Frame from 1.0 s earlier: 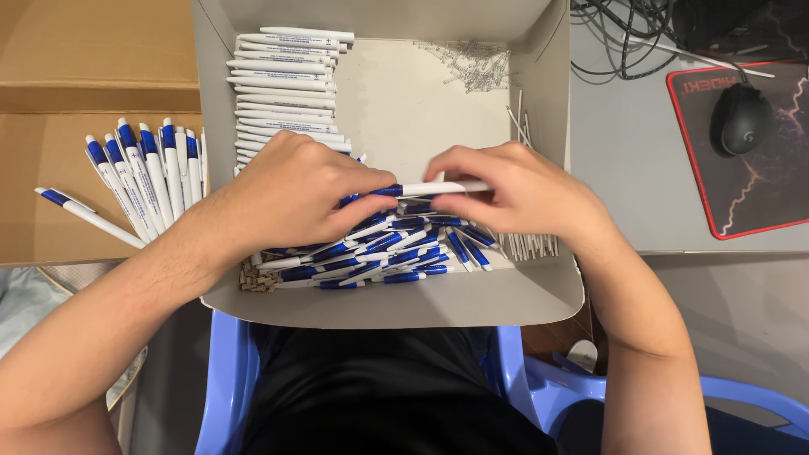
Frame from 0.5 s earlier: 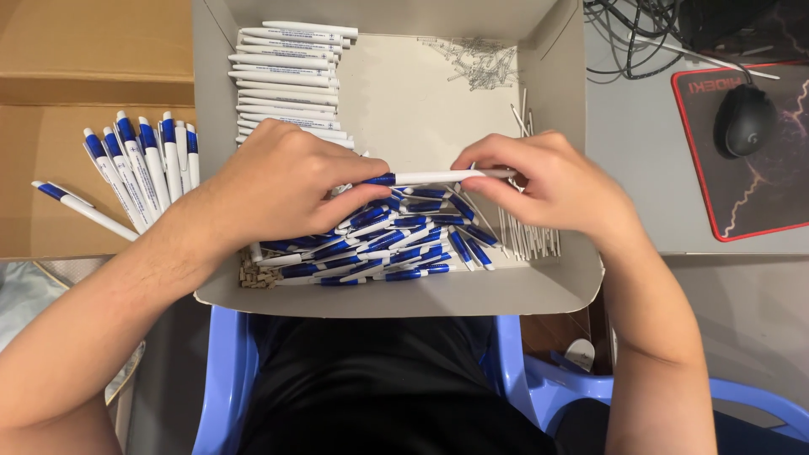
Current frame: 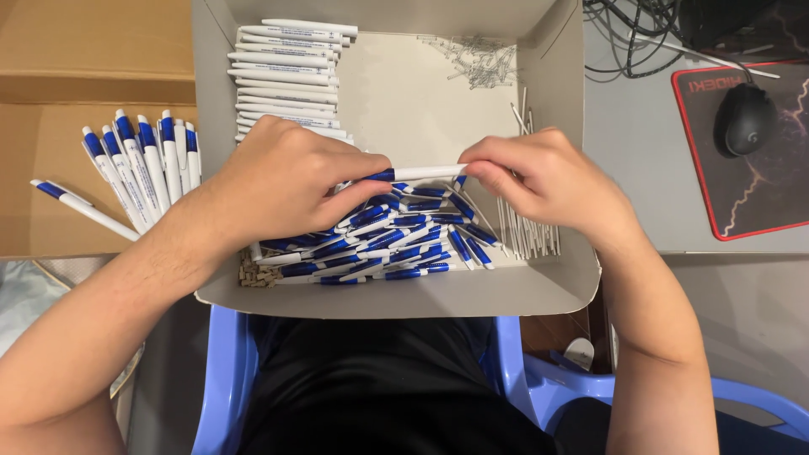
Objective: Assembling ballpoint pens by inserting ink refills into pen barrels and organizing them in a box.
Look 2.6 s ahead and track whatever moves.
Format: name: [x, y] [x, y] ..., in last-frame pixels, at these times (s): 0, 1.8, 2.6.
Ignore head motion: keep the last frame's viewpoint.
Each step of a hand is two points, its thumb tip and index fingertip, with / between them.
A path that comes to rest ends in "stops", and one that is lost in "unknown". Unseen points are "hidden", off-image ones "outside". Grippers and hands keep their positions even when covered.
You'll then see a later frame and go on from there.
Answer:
white ballpoint pen with blue top: [425, 173] hidden [68, 148]
right hand: [471, 160]/[466, 178] [523, 95]/[466, 120] [493, 160]/[510, 173]

